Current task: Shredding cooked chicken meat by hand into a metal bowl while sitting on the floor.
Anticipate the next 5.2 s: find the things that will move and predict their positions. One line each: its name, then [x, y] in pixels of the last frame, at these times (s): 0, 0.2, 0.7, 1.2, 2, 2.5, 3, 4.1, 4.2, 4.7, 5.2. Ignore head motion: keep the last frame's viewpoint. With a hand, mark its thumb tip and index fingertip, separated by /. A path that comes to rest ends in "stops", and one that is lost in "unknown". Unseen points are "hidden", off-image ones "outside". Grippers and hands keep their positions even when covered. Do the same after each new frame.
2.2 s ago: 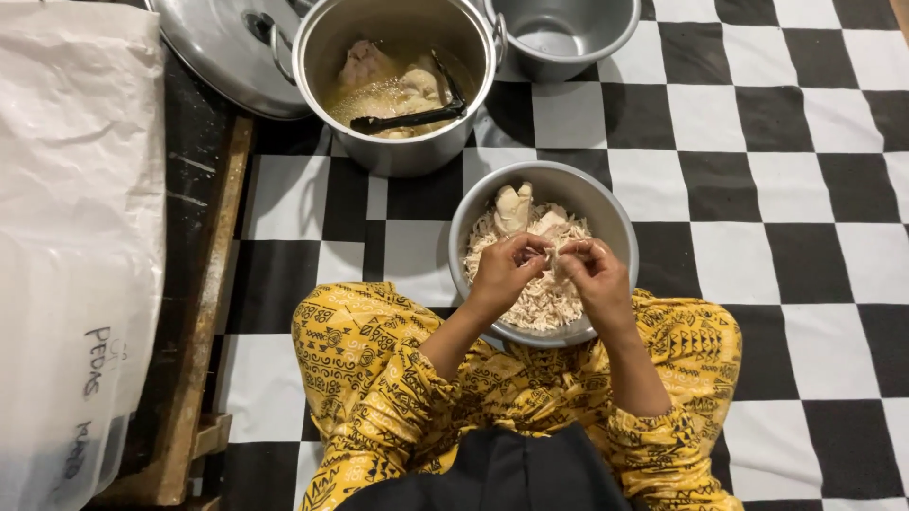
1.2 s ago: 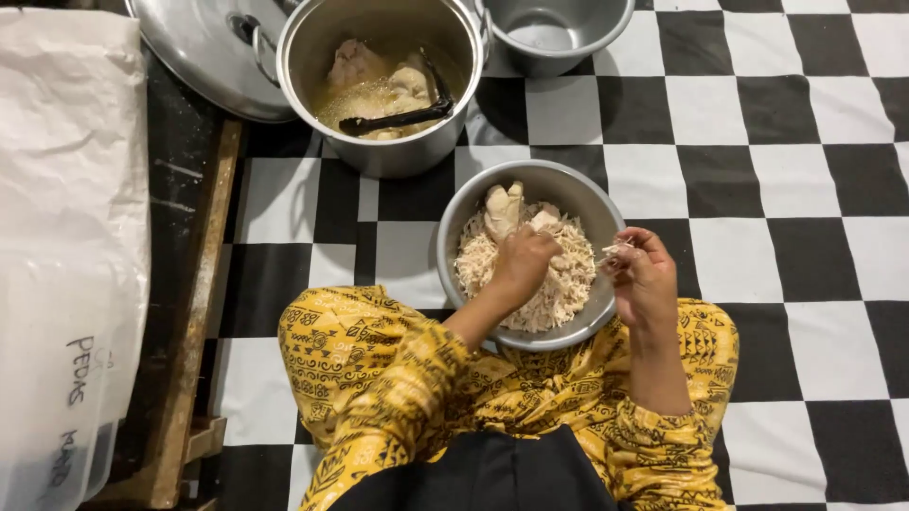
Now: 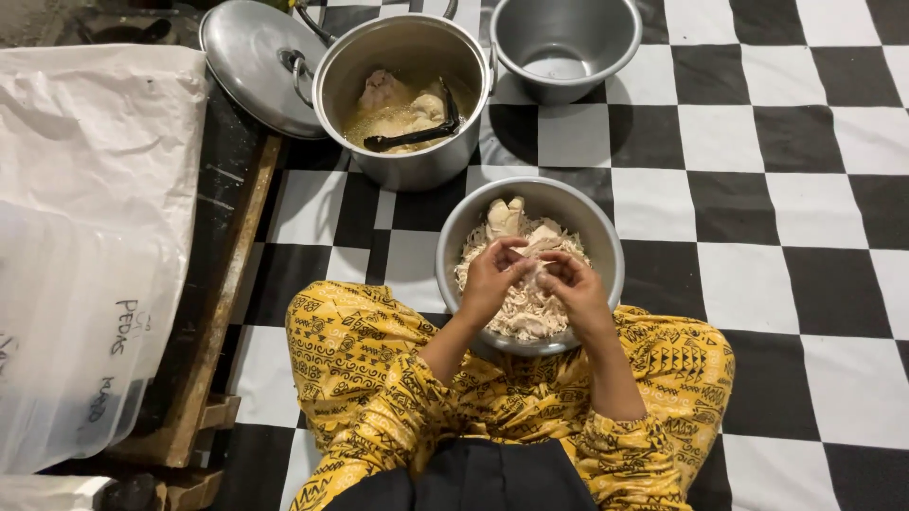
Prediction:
small piece of cooked chicken: [538, 265] [539, 263] [546, 264] [544, 263] [550, 264] [539, 273] [542, 267] [535, 283] [536, 286] [531, 284] [529, 270]
left hand: [534, 261]/[524, 241] [522, 263]/[525, 262] [533, 273]/[528, 266] [533, 272]/[529, 263] [525, 271]/[519, 264] [533, 274]/[530, 258] [539, 279]/[530, 249] [529, 288]/[528, 284] [528, 284]/[529, 279] [524, 278]/[527, 266] [530, 288]/[529, 258]
right hand: [538, 279]/[545, 254] [548, 275]/[554, 253] [572, 271]/[566, 259] [562, 270]/[559, 257] [560, 269]/[564, 254] [545, 279]/[543, 267] [549, 273]/[553, 259] [535, 289]/[540, 258] [538, 285]/[543, 253] [539, 293]/[540, 252] [534, 288]/[536, 271]

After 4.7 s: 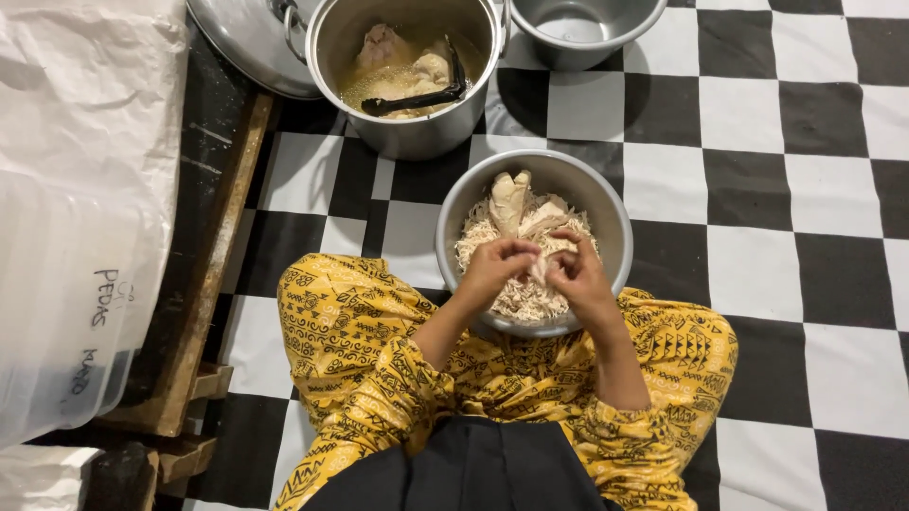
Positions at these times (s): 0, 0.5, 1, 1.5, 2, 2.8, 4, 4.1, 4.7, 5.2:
left hand: [532, 258]/[536, 246] [538, 270]/[539, 238] [534, 271]/[527, 227] [534, 269]/[525, 222] [532, 266]/[523, 219] [533, 265]/[525, 223] [534, 268]/[525, 219] [538, 272]/[528, 221] [530, 283]/[521, 280] [525, 267]/[528, 222]
right hand: [548, 275]/[551, 232] [542, 270]/[545, 252] [563, 265]/[556, 253] [563, 268]/[554, 263] [543, 273]/[544, 265] [562, 265]/[557, 254] [540, 270]/[536, 259] [551, 264]/[544, 256] [549, 270]/[550, 262] [538, 274]/[542, 255]

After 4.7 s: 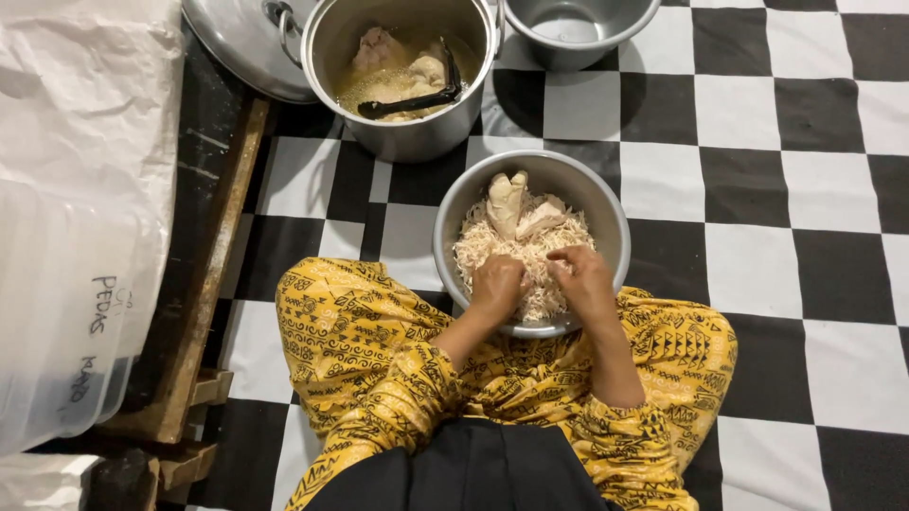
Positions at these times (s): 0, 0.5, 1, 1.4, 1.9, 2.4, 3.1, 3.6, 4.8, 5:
small piece of cooked chicken: [528, 278] [532, 256] [541, 264] [552, 259] [550, 258] [546, 259] [548, 254] [547, 253] [546, 254] [540, 260]
left hand: [528, 282]/[520, 279] [523, 266]/[525, 221] [533, 267]/[527, 216] [540, 264]/[539, 222] [548, 260]/[542, 255] [526, 252]/[525, 246] [538, 262]/[532, 240] [531, 261]/[530, 246] [539, 264]/[532, 239] [540, 265]/[529, 234]
right hand: [547, 269]/[547, 260] [536, 273]/[539, 253] [543, 271]/[539, 261] [559, 259]/[556, 252] [549, 277]/[556, 249] [556, 266]/[558, 260] [562, 266]/[552, 254] [566, 263]/[555, 254] [563, 260]/[552, 251] [535, 272]/[539, 258]

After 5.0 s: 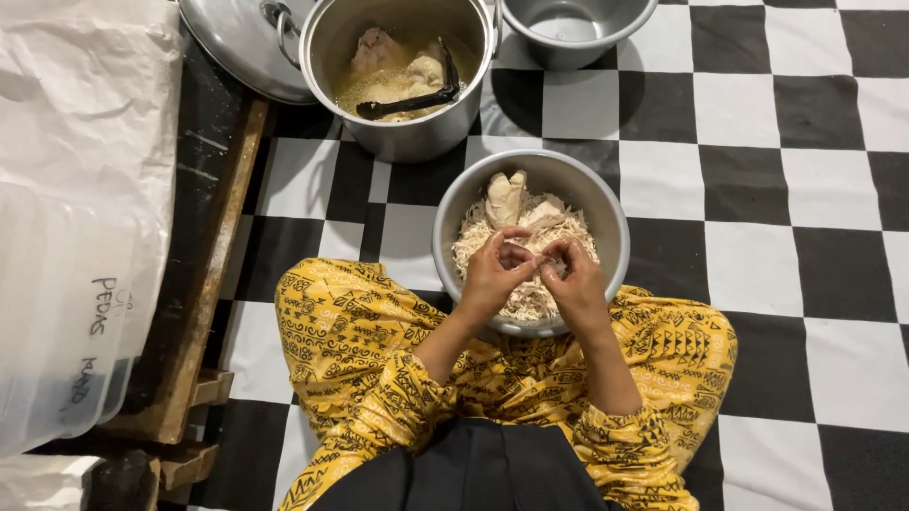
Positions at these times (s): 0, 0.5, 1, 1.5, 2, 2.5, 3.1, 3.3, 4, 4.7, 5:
small piece of cooked chicken: [540, 260] [544, 256] [540, 250] [543, 254] [576, 246] [542, 262] [554, 255] [539, 261] [563, 253] [555, 255] [551, 261]
left hand: [540, 264]/[529, 233] [533, 263]/[522, 225] [531, 251]/[526, 244] [530, 258]/[535, 243] [534, 250]/[538, 239] [538, 266]/[539, 265] [538, 265]/[536, 259] [534, 262]/[533, 257] [522, 264]/[515, 248] [544, 263]/[542, 253] [550, 271]/[545, 262]
right hand: [535, 271]/[539, 258] [552, 260]/[546, 255] [571, 251]/[563, 239] [549, 264]/[557, 247] [575, 251]/[578, 236] [542, 271]/[549, 246] [560, 269]/[554, 255] [537, 272]/[543, 259] [573, 257]/[569, 238] [564, 253]/[570, 238] [553, 258]/[566, 238]

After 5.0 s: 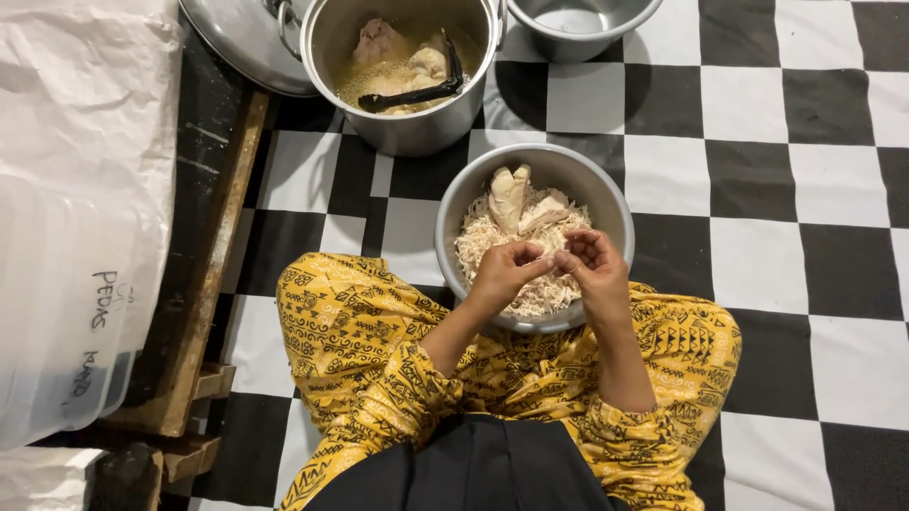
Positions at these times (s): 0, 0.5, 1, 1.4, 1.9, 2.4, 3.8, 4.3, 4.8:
small piece of cooked chicken: [554, 257] [552, 253] [557, 252] [555, 252] [550, 251] [563, 253] hidden [576, 230] hidden
left hand: [553, 267]/[548, 258] [547, 263]/[545, 257] [544, 257]/[542, 253] [548, 254]/[551, 255] [546, 262]/[542, 258] [556, 260]/[544, 255] [510, 230]/[512, 232] [573, 244]/[578, 233] [565, 249]/[570, 241]
right hand: [556, 254]/[570, 234] [557, 263]/[560, 251] [572, 261]/[566, 248] [555, 262]/[558, 248] [550, 261]/[554, 249] [568, 258]/[570, 230] [568, 239]/[577, 237] [571, 234]/[581, 223] [633, 253]/[629, 234]

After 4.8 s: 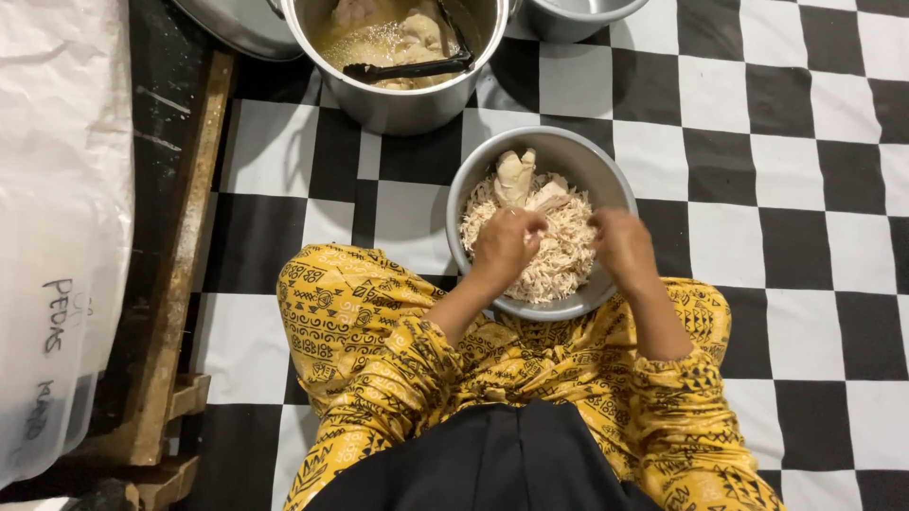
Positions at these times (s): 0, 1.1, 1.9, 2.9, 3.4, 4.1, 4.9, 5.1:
small piece of cooked chicken: hidden [558, 235] [567, 230] [584, 221] [575, 230] [555, 235] hidden hidden
left hand: [535, 238]/[541, 231] [557, 243]/[552, 237] [517, 273]/[524, 266] [399, 287]/[404, 277] [524, 244]/[528, 224] [550, 242]/[546, 237] [491, 242]/[487, 236] [493, 236]/[497, 234]
right hand: [593, 241]/[590, 223] [563, 250]/[561, 234] [564, 235]/[562, 228] [580, 226]/[577, 217] [566, 243]/[569, 222] [547, 245]/[558, 225] [558, 244]/[567, 241] [532, 216]/[529, 200]

